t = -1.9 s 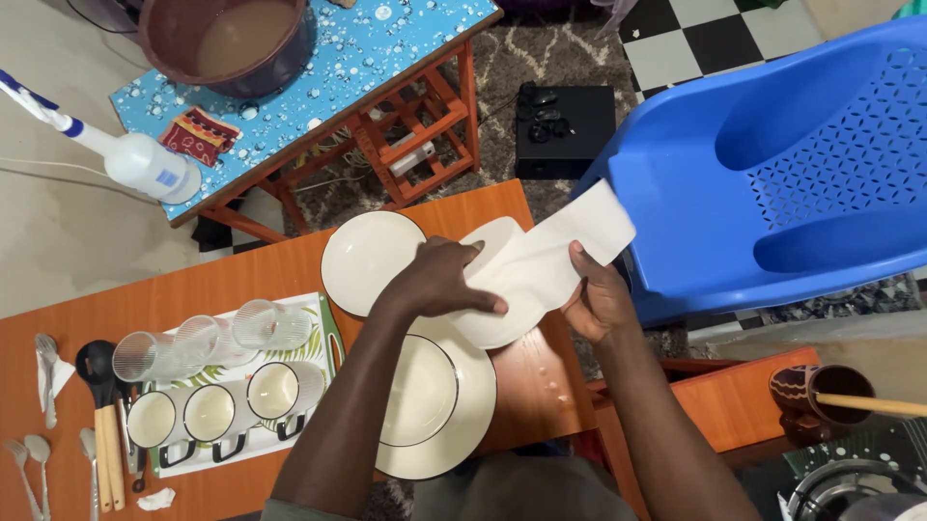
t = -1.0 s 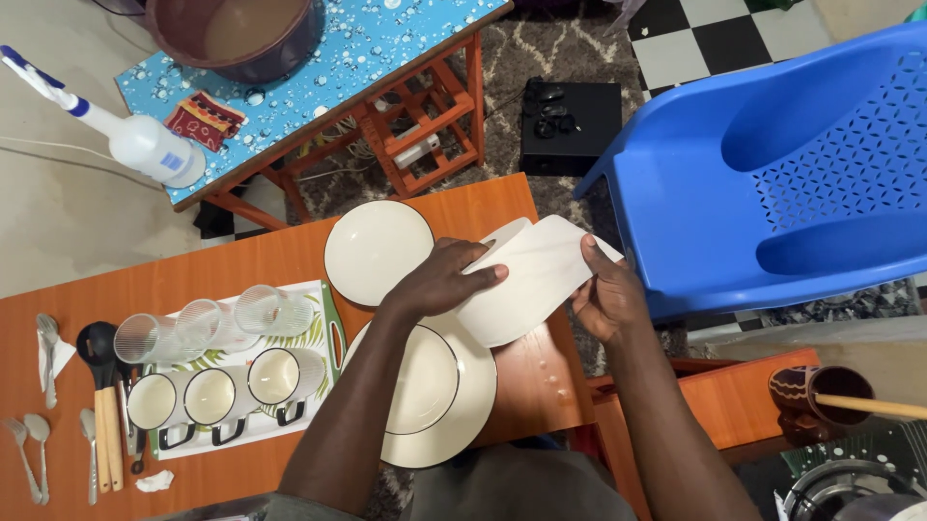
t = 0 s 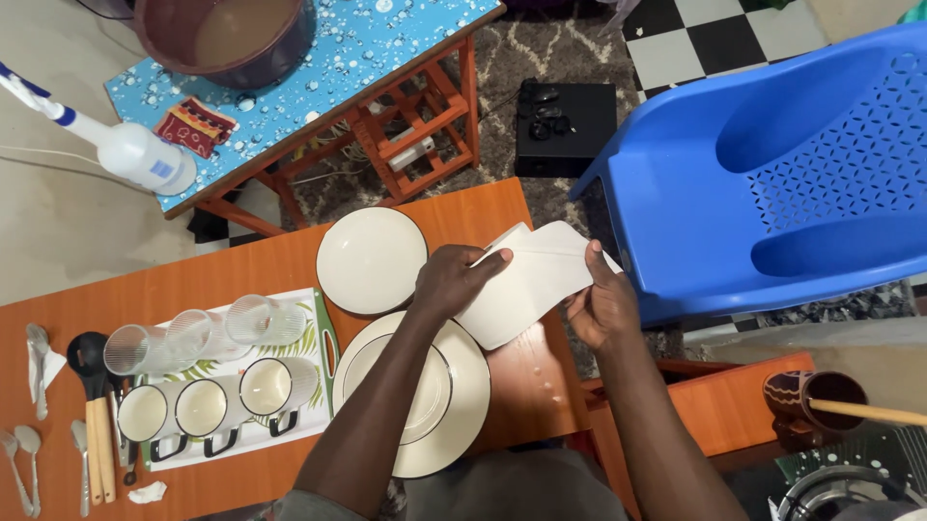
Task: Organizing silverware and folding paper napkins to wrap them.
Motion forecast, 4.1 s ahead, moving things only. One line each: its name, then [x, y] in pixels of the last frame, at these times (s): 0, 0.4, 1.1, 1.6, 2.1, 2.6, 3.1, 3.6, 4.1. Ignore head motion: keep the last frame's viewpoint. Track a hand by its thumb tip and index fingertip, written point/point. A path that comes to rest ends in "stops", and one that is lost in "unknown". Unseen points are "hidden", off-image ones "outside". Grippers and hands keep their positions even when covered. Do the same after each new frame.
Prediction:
white paper towel roll: [497, 287] [501, 247] [475, 244] [474, 227] stops
white paper napkin: [568, 260] [605, 268] [563, 319] [572, 352] [557, 313] [549, 332] [548, 333] [557, 327] [561, 313]
left hand: [510, 256]/[478, 293] [523, 278]/[496, 244] [501, 297]/[503, 243] [550, 383]/[559, 363] [540, 374]/[556, 361] [541, 374]/[544, 359] [538, 358]/[537, 349] [543, 399]/[546, 377] [550, 348]/[549, 336]
right hand: [594, 243]/[573, 248] [646, 253]/[628, 248] [586, 302]/[566, 291] [579, 341]/[567, 336] [572, 323]/[567, 328] [577, 372]/[567, 348] [567, 349]/[578, 362] [575, 322]/[578, 339] [583, 312]/[571, 315]

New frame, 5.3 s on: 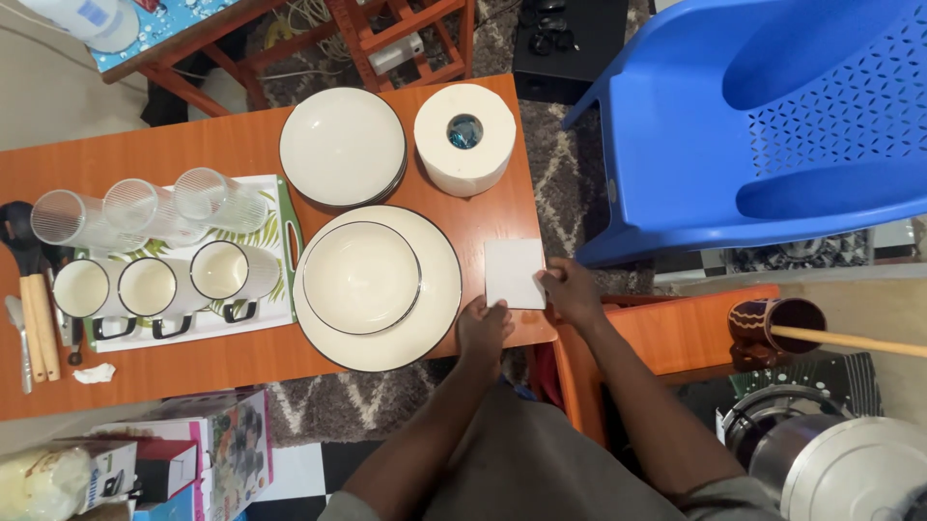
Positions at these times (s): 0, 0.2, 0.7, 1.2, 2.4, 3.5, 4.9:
left hand: [500, 301]/[500, 293] [513, 328]/[503, 293] [526, 352]/[510, 298] [486, 326]/[497, 312] [486, 319]/[501, 307] [509, 273]/[510, 269] [501, 321]/[503, 307]
right hand: [540, 274]/[550, 263] [540, 286]/[540, 260] [552, 276]/[560, 250] [533, 321]/[533, 307] [525, 317]/[523, 298] [521, 298]/[535, 265] [534, 289]/[543, 281]

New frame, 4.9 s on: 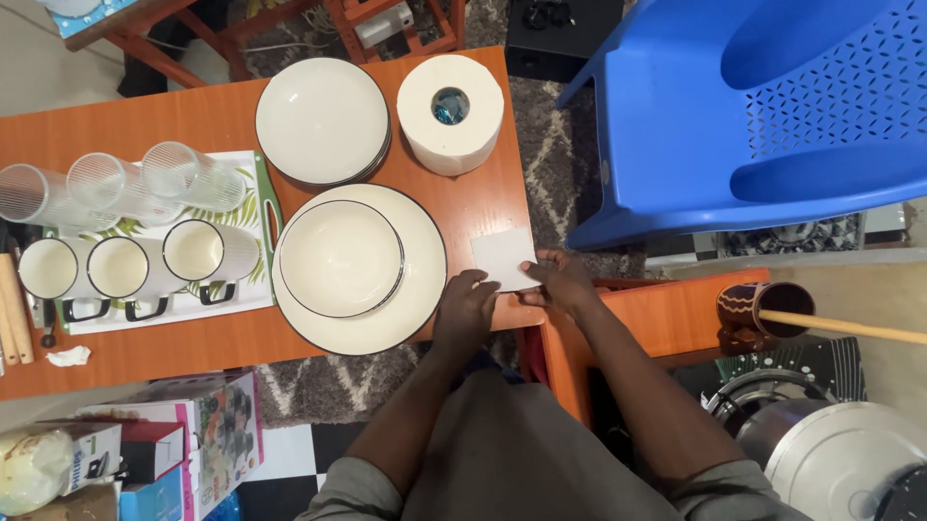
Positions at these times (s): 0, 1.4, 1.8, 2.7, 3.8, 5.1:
left hand: [492, 296]/[494, 282] [494, 284]/[476, 269] [493, 282]/[475, 268] [509, 317]/[510, 285] [503, 319]/[486, 275] [492, 304]/[499, 281]
right hand: [525, 264]/[534, 257] [531, 271]/[538, 282] [530, 273]/[536, 279] [527, 268]/[541, 277] [498, 322]/[499, 273] [520, 299]/[522, 293]

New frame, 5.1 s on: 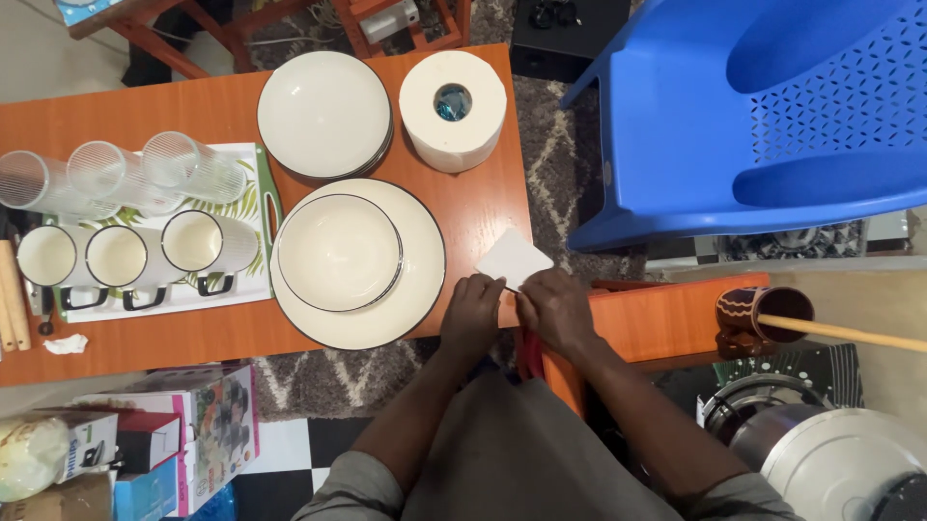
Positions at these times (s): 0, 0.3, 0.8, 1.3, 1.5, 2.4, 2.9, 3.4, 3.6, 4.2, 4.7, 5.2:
left hand: [493, 301]/[501, 278] [487, 293]/[492, 287] [501, 289]/[496, 286] [494, 284]/[498, 279] [494, 280]/[495, 273] [485, 284]/[481, 280] [488, 285]/[484, 278] [486, 281]/[482, 277] [486, 284]/[478, 280] [497, 293]/[493, 264] [514, 315]/[495, 267] [515, 317]/[497, 267]
right hand: [522, 297]/[524, 291] [522, 314]/[520, 283] [543, 299]/[540, 272] [540, 286]/[540, 279] [538, 281]/[539, 277] [536, 276]/[539, 274] [537, 274]/[542, 279] [536, 277]/[543, 283] [545, 272]/[546, 263] [496, 303]/[491, 258] [512, 280]/[530, 230] [542, 257]/[569, 219]

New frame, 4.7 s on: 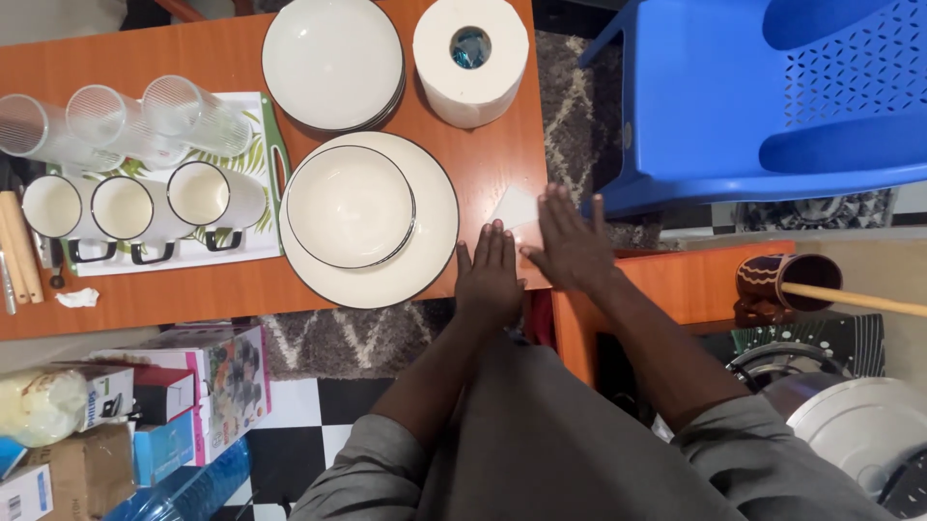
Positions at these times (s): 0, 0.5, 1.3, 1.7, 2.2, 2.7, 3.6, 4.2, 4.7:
white paper napkin: [514, 208] [524, 207] [494, 198] [115, 208] outside outside outside outside outside
metal spoon: [6, 282] [6, 282] [6, 282] [6, 282] [6, 282] [6, 282] [6, 282] [6, 282] [28, 264]
left hand: [525, 282]/[506, 232] [526, 284]/[508, 232] [457, 226]/[455, 197] [107, 291]/[154, 289] outside outside outside outside outside
right hand: [523, 245]/[544, 194] [556, 222]/[586, 182] [479, 200]/[469, 187] [154, 292]/[162, 279] outside outside outside/[11, 339] [13, 298]/[40, 288] [44, 281]/[69, 281]

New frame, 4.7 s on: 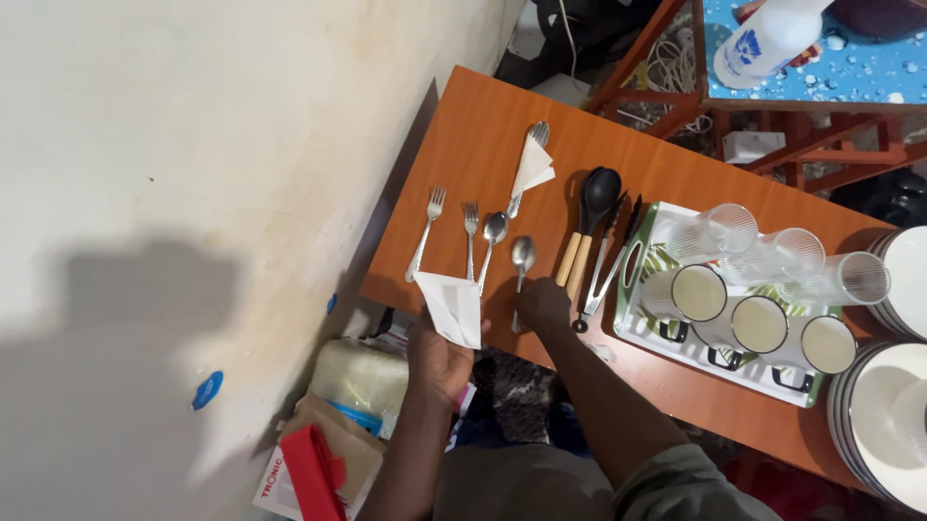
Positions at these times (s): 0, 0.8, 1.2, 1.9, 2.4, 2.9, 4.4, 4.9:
white paper napkin: [452, 308] [479, 281] [503, 266] [465, 278] [441, 284] [424, 289] [522, 279] [523, 301]
metal spoon: [520, 279] [525, 266] [511, 269] [457, 269] [423, 271] [412, 269] [524, 281] [524, 303]
metal fork: [471, 240] [471, 240] [471, 240] [471, 240] [471, 240] [462, 235] [522, 274] [523, 297]
left hand: [433, 296]/[455, 287] [450, 275]/[473, 269] [475, 267]/[495, 262] [438, 272]/[457, 265] [399, 272]/[432, 262] [389, 276]/[416, 262] [515, 267]/[519, 267] [518, 282]/[521, 288]
right hand: [515, 296]/[528, 304] [531, 285]/[528, 298] [519, 292]/[515, 295] [528, 269]/[526, 277] [469, 272]/[476, 269] [465, 262]/[474, 266] [537, 300]/[536, 299] [523, 303]/[526, 308]

